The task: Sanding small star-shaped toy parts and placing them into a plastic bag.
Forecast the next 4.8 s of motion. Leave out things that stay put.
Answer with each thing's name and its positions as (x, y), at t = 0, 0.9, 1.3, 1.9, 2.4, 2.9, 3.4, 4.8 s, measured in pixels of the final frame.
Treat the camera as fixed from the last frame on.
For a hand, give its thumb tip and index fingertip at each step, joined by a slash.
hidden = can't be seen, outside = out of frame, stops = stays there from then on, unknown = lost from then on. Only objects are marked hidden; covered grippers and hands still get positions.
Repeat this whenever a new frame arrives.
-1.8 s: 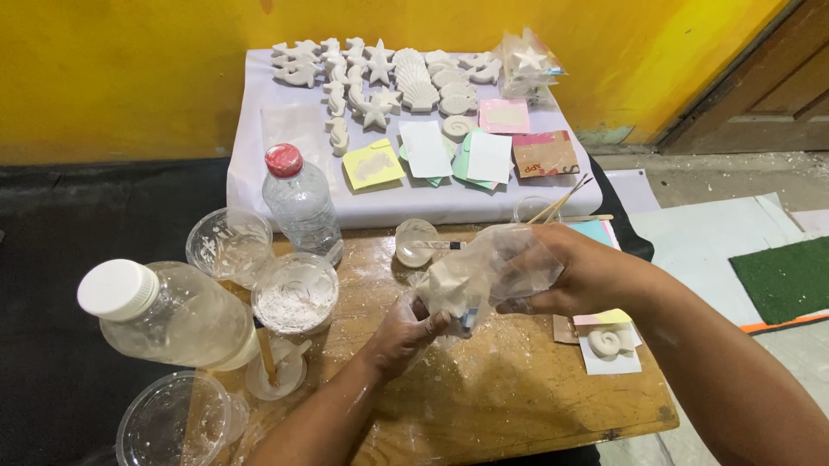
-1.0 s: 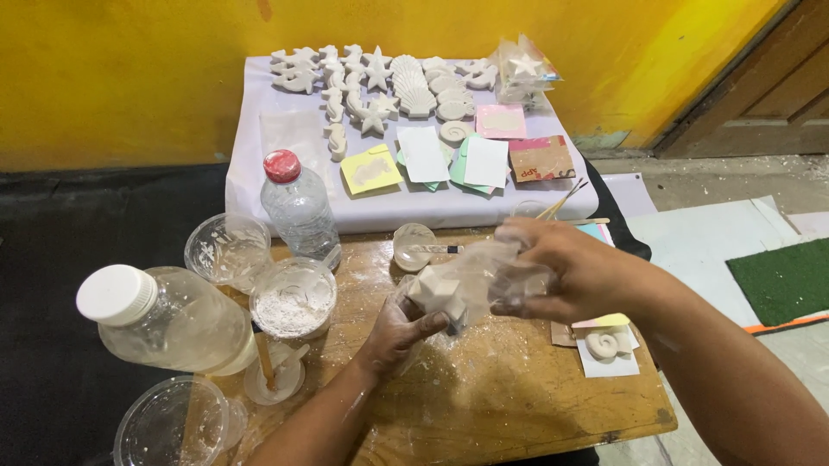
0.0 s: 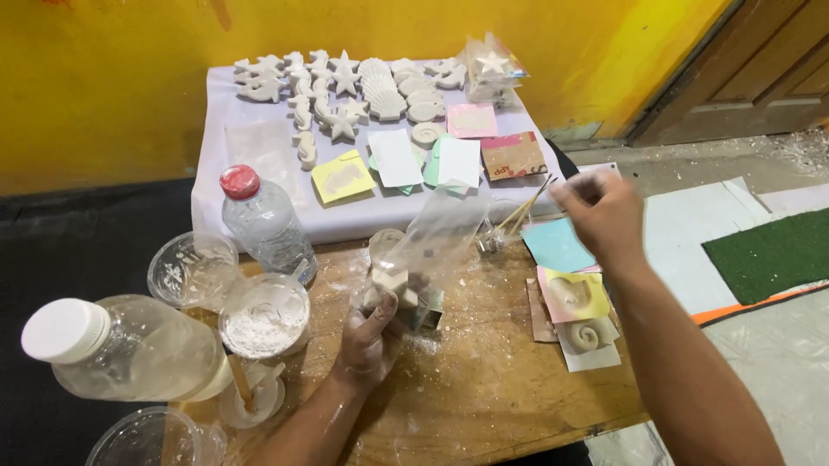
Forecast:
clear plastic bag with white plaster star: (422, 261) (420, 261) (423, 261) (429, 271) (428, 275) (429, 276) (435, 283) (424, 307)
thin wooden paintbrush: (522, 207) (515, 195) (594, 145) (459, 259) (453, 273) (454, 272) (463, 289) (458, 296)
left hand: (392, 295)/(400, 269) (392, 295)/(408, 294) (394, 295)/(411, 281) (395, 297)/(400, 275) (399, 295)/(392, 272) (396, 295)/(395, 275) (401, 302)/(409, 277) (402, 314)/(405, 331)
right hand: (558, 189)/(570, 189) (534, 172)/(532, 171) (662, 104)/(656, 110) (491, 217)/(490, 205) (476, 245)/(468, 227) (498, 221)/(480, 217) (502, 255)/(501, 247) (438, 299)/(437, 302)

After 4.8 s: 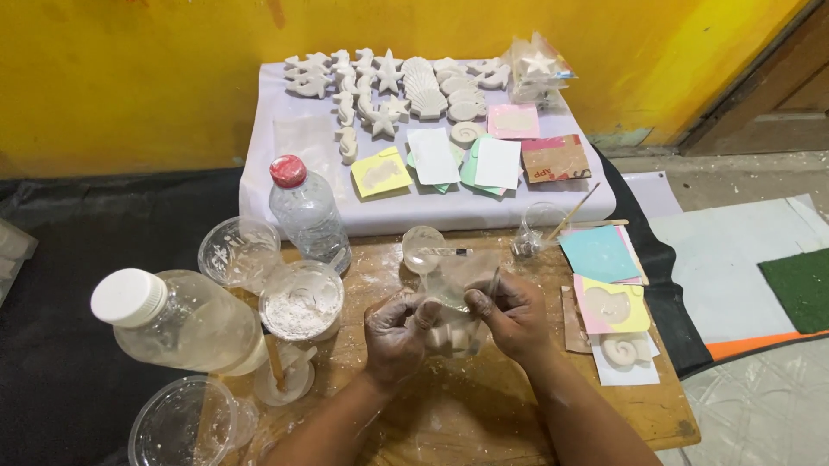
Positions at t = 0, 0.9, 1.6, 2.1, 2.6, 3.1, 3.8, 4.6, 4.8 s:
clear plastic bag with white plaster star: (456, 304) (443, 318) (448, 310) (453, 323) (462, 319) (451, 321) (463, 319) (472, 329) (471, 329)
thin wooden paintbrush: (492, 295) hidden hidden hidden hidden hidden hidden (477, 312) (478, 320)
left hand: (434, 310)/(435, 327) (409, 302)/(430, 310) (423, 290)/(435, 298) (448, 303)/(445, 306) (460, 325)/(462, 320) (444, 302)/(439, 297) (470, 324)/(457, 297) (469, 314)/(477, 298) (472, 314)/(467, 304)
right hand: (470, 297)/(468, 301) (464, 302)/(472, 306) (470, 299)/(474, 302) (453, 324)/(462, 322) (466, 315)/(466, 308) (455, 308)/(463, 291) (461, 310)/(472, 302) (469, 306)/(472, 268) (456, 301)/(468, 301)

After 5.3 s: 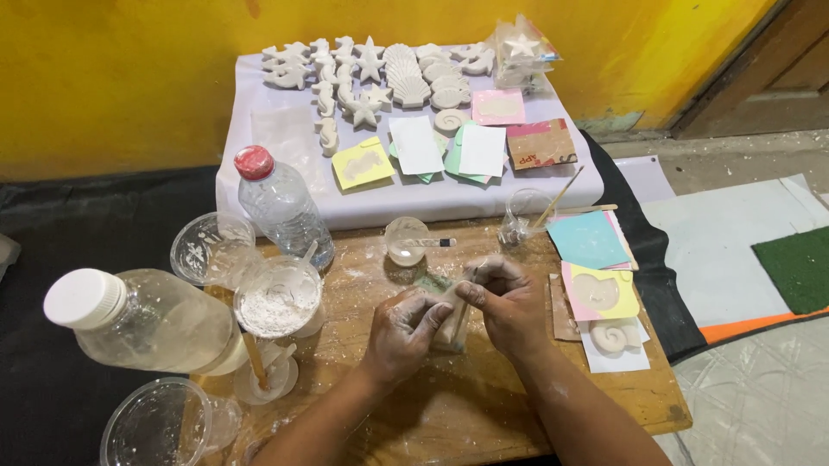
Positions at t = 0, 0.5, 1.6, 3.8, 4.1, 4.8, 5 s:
clear plastic bag with white plaster star: (452, 317) (465, 312) (423, 309) (515, 26) (517, 13) (511, 20) (511, 20)
thin wooden paintbrush: (462, 308) (467, 292) (431, 285) hidden hidden hidden hidden
left hand: (453, 308)/(455, 312) (448, 312)/(454, 314) (410, 298)/(422, 294) unknown
right hand: (455, 283)/(469, 270) (449, 293)/(448, 297) (421, 317)/(417, 325) (529, 10)/(555, 12) (510, 13)/(536, 2) (561, 39)/(560, 37) (489, 188)/(491, 187)

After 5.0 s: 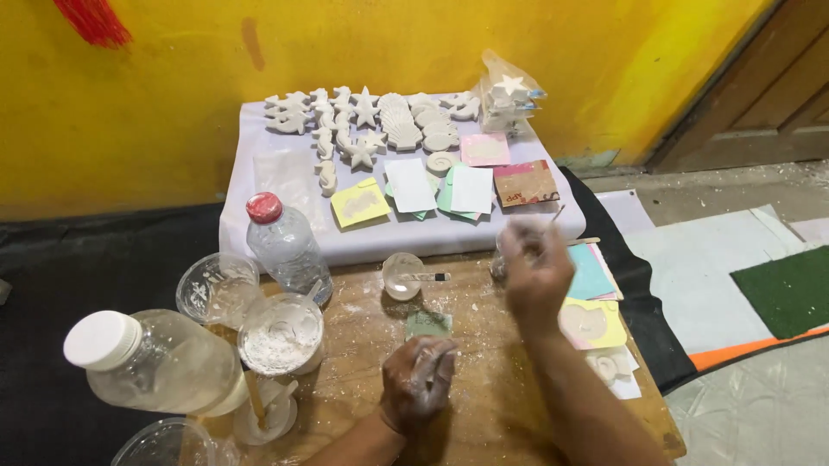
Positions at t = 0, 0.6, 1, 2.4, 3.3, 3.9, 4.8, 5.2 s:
small clear cup of milky liquid: (403, 276) (403, 276) (403, 276) (417, 277) (410, 271) (364, 274) stops
small black-tipped stirring tool: (427, 277) (427, 277) (427, 277) (434, 267) (426, 262) (383, 267) stops
black sandpaper piece with green backing: (427, 325) (427, 325) (427, 325) (427, 325) (427, 325) (427, 325) (427, 325) (449, 315)
left hand: (449, 352)/(455, 349) (410, 318)/(415, 321) (403, 308)/(408, 319) (428, 313)/(393, 277) (422, 322)/(425, 325) (431, 328)/(427, 330) (410, 307)/(413, 298) (424, 315)/(432, 302)
right hand: (507, 233)/(509, 231) (486, 272)/(484, 263) (479, 267)/(478, 254) (433, 258)/(439, 261) (417, 293)/(429, 271) (383, 310)/(384, 278) (447, 333)/(444, 315) (470, 317)/(466, 320)

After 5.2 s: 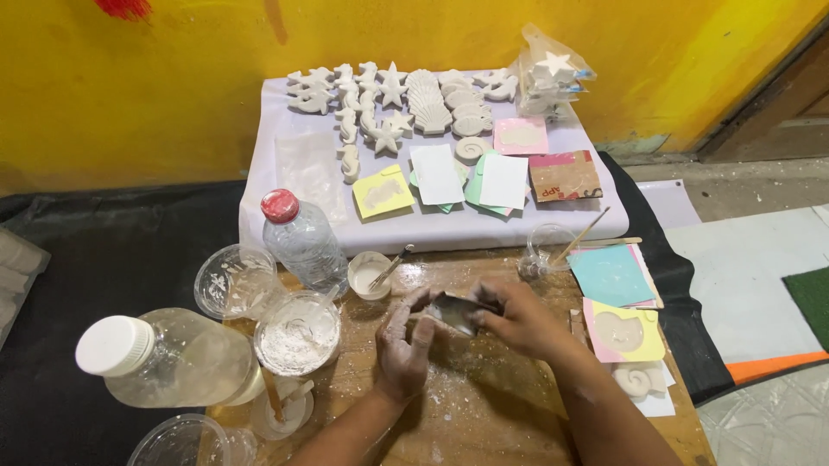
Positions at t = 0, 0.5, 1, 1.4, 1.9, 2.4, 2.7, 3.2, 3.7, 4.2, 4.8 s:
left hand: (427, 319)/(437, 303) (434, 311)/(435, 322) (442, 313)/(431, 324) (429, 307)/(440, 330) (442, 315)/(429, 340) (425, 311)/(428, 305) (440, 326)/(450, 297) (441, 323)/(447, 337) (422, 334)/(464, 315) (476, 354)/(447, 298) (471, 353)/(443, 297)
right hand: (476, 318)/(472, 320) (458, 296)/(463, 298) (453, 323)/(452, 313) (462, 300)/(455, 300) (451, 325)/(450, 322) (469, 301)/(471, 324) (479, 294)/(481, 304) (437, 332)/(438, 314) (456, 309)/(445, 274) (476, 299)/(472, 276) (466, 300)/(471, 299)

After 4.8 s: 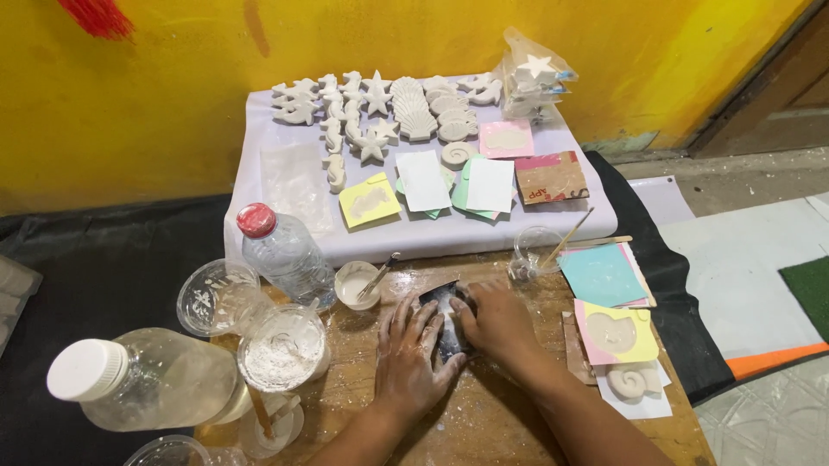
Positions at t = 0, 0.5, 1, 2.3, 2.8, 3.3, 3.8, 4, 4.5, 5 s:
black sandpaper piece with green backing: (448, 322) (449, 340) stops
left hand: (463, 360)/(433, 304) (450, 349)/(430, 309) (448, 343)/(441, 320) (445, 338)/(431, 316) stops
right hand: (456, 307)/(462, 305) (454, 305)/(457, 288) (455, 297)/(469, 313) (465, 280)/(458, 272) (448, 268)/(453, 261) (403, 213)/(408, 198) (394, 194)/(388, 181) (395, 196)/(385, 184) (382, 219)/(384, 213) (378, 222)/(389, 220)

